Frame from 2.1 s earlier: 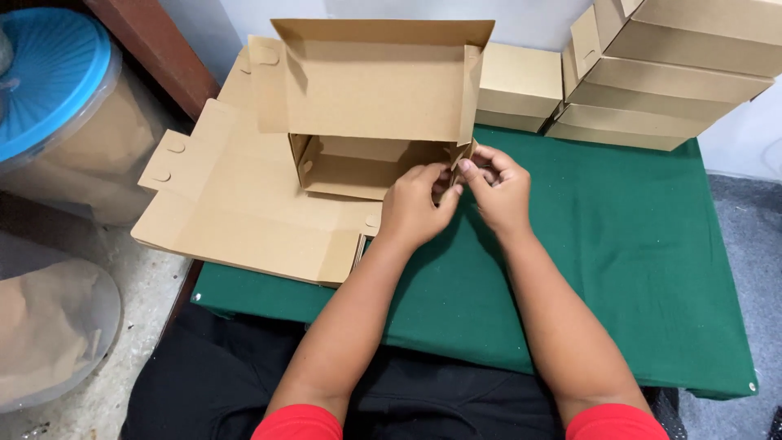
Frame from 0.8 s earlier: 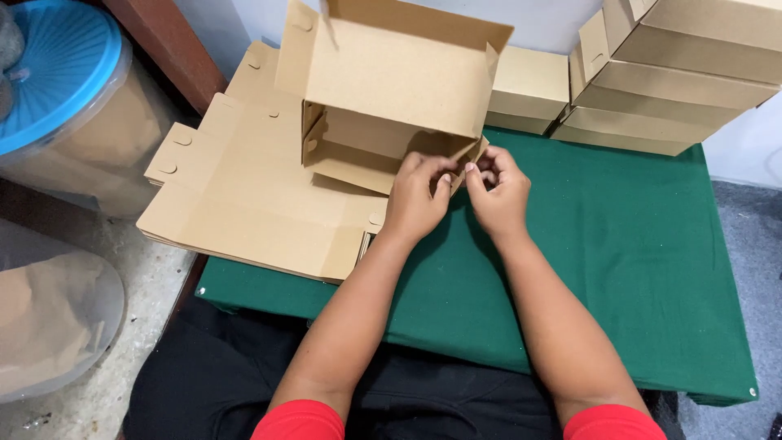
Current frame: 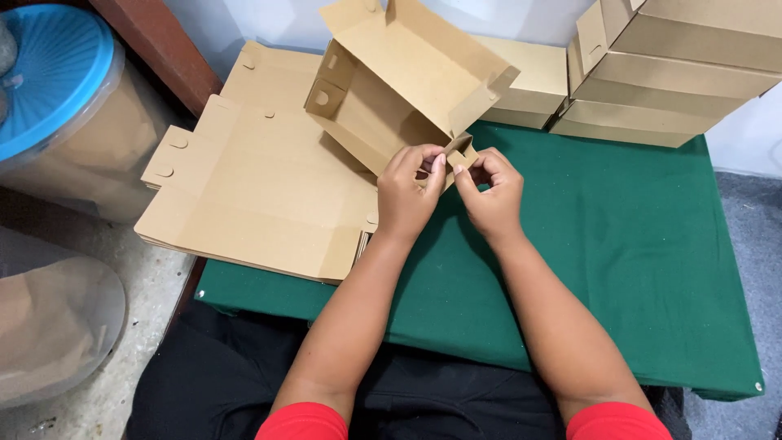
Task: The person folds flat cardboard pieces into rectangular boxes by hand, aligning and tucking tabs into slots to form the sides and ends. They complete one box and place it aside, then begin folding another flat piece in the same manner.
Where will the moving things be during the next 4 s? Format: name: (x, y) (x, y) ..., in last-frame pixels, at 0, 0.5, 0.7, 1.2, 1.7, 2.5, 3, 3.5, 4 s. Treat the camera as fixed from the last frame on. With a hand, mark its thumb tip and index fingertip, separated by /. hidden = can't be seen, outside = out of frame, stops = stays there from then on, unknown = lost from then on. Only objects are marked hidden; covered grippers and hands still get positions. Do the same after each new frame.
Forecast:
brown cardboard box with hinged lid: (406, 95) (408, 94) (411, 91) (415, 89) (411, 89) (481, 88) (464, 80) (464, 65) (457, 69)
left hand: (440, 158)/(440, 152) (442, 160)/(439, 156) (441, 160)/(440, 158) (445, 163)/(450, 156) (448, 168)/(453, 150) (472, 190)/(480, 184) (518, 169)/(488, 101) (476, 138)/(478, 122) (471, 147)/(463, 123)
right hand: (461, 166)/(465, 173) (461, 172)/(466, 179) (457, 169)/(464, 182) (452, 165)/(458, 175) (462, 158)/(458, 154) (506, 147)/(519, 141) (486, 156)/(552, 122) (483, 156)/(506, 128) (510, 148)/(499, 127)

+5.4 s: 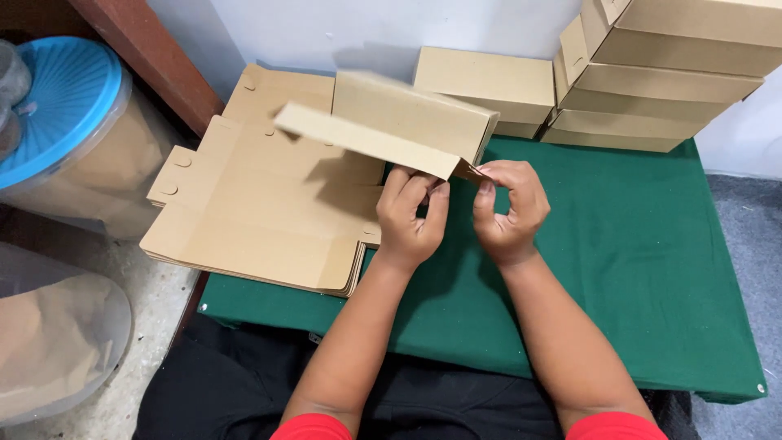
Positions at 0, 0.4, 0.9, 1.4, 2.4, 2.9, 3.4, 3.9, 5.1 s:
brown cardboard box with hinged lid: (401, 126) (401, 130) (398, 130) (394, 129) (386, 128) (388, 126) (389, 126) (390, 123) (384, 117)
left hand: (442, 175)/(448, 183) (437, 180)/(439, 188) (438, 180)/(436, 184) (444, 179)/(439, 180) (442, 180)/(438, 179) (442, 181)/(440, 182) (443, 179)/(441, 180) (441, 180)/(439, 180) (422, 154)/(416, 154)
right hand: (486, 178)/(483, 176) (477, 185)/(476, 184) (458, 189)/(458, 191) (457, 179)/(457, 185) (455, 177)/(458, 182) (455, 178)/(461, 186) (455, 177)/(461, 186) (453, 178)/(457, 185) (445, 181)/(446, 185)

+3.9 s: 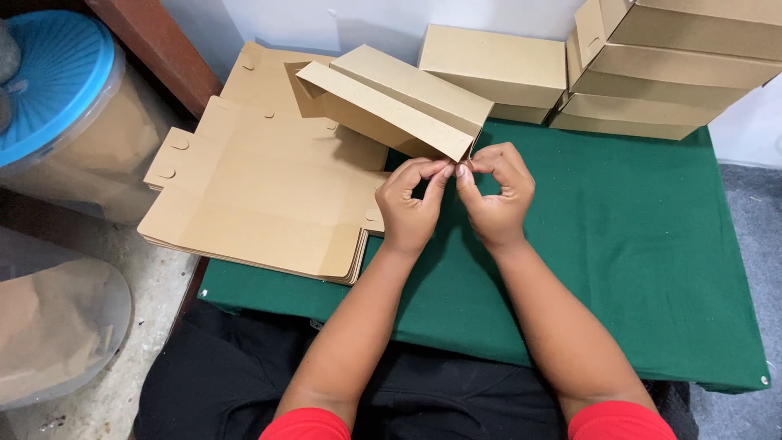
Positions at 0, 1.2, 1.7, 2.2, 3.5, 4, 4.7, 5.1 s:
brown cardboard box with hinged lid: (396, 105) (391, 98) (396, 70) (398, 71) (420, 73) (429, 60) (412, 68) (410, 71)
left hand: (449, 166)/(447, 165) (430, 138)/(424, 137) (457, 152)/(460, 151) (434, 147)/(434, 161) (479, 133)/(487, 119) (472, 140)/(472, 133) (469, 153)/(476, 142) (469, 156)/(476, 145)
right hand: (461, 163)/(465, 171) (453, 167)/(454, 170) (490, 156)/(492, 157) (476, 152)/(477, 156) (507, 152)/(504, 161) (488, 149)/(488, 155) (482, 151)/(482, 160) (482, 151)/(484, 162)

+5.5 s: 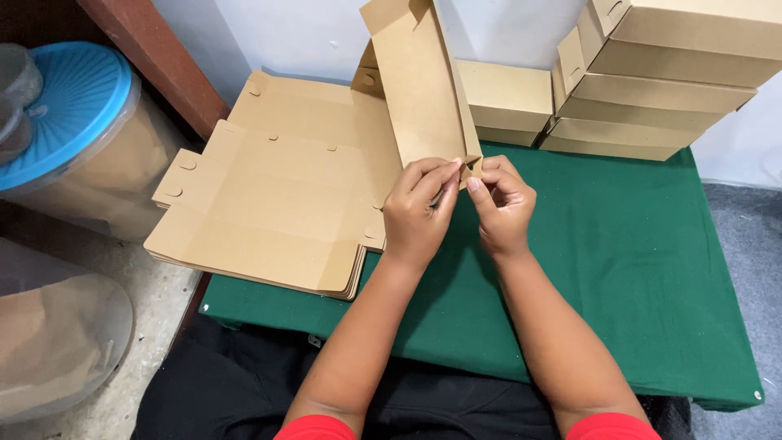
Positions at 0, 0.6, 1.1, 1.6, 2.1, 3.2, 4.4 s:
brown cardboard box with hinged lid: (415, 92) (401, 102) (414, 100) (381, 102) (400, 66) (441, 99) (416, 100)
left hand: (454, 172)/(459, 163) (449, 179)/(462, 169) (460, 201)/(464, 195) (406, 137)/(334, 97) (379, 140)/(389, 133) (490, 211)/(456, 153) (437, 178)/(433, 174)
right hand: (470, 178)/(467, 185) (461, 174)/(466, 179) (485, 166)/(478, 138) (461, 189)/(473, 158) (460, 180)/(501, 135) (504, 168)/(495, 170) (465, 177)/(468, 172)

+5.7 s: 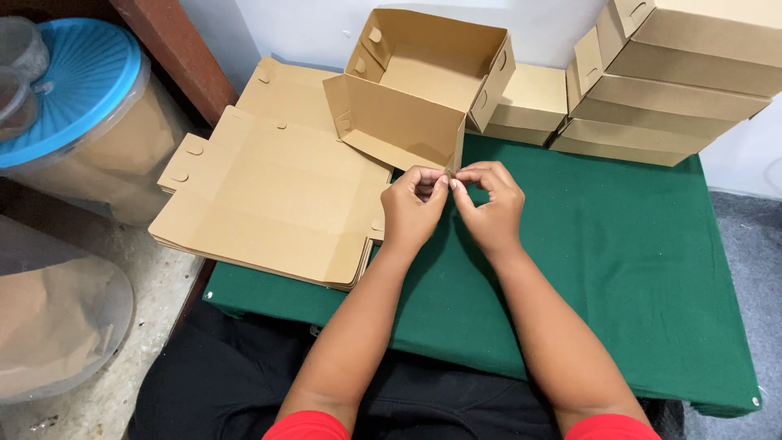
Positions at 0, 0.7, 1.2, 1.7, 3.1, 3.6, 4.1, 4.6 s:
brown cardboard box with hinged lid: (418, 93) (416, 97) (426, 126) (447, 80) (442, 159) (449, 161) (450, 166) (446, 170)
left hand: (442, 179)/(443, 176) (446, 185)/(442, 188) (423, 162)/(417, 166) (408, 129)/(402, 113) (360, 138)/(360, 116) (357, 143)/(364, 128) (356, 143)/(364, 126) (335, 141)/(344, 132)
right hand: (454, 181)/(457, 179) (490, 174)/(485, 148) (490, 162)/(483, 166) (452, 206)/(447, 182) (544, 150)/(539, 149) (532, 158)/(528, 144) (526, 164)/(535, 153) (554, 148)/(542, 133)

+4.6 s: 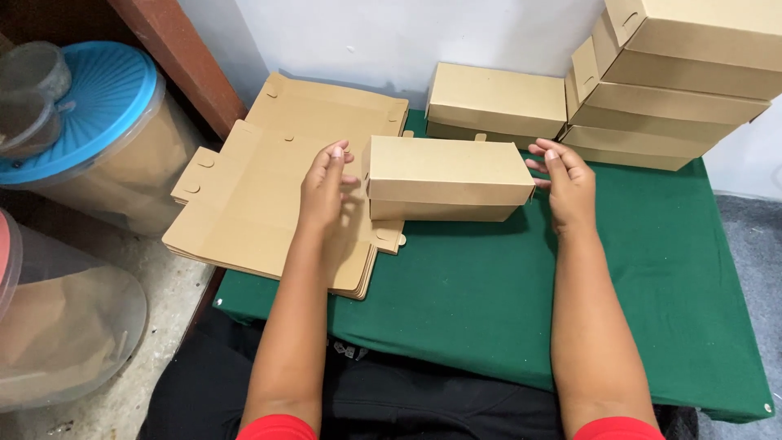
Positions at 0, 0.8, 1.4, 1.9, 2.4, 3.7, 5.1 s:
brown cardboard box with hinged lid: (447, 178) (446, 169) (440, 170) (431, 168) (428, 176) (429, 178) (425, 169)
left hand: (338, 152)/(347, 143) (391, 176)/(369, 153) (379, 179)/(367, 158) (400, 190)/(348, 134) (391, 188)/(340, 139) (392, 191)/(351, 141) (356, 171)/(323, 138)
right hand: (552, 155)/(540, 140) (499, 179)/(503, 145) (500, 181)/(517, 136) (482, 186)/(494, 152) (473, 191)/(485, 149) (475, 189)/(482, 153) (498, 174)/(509, 140)

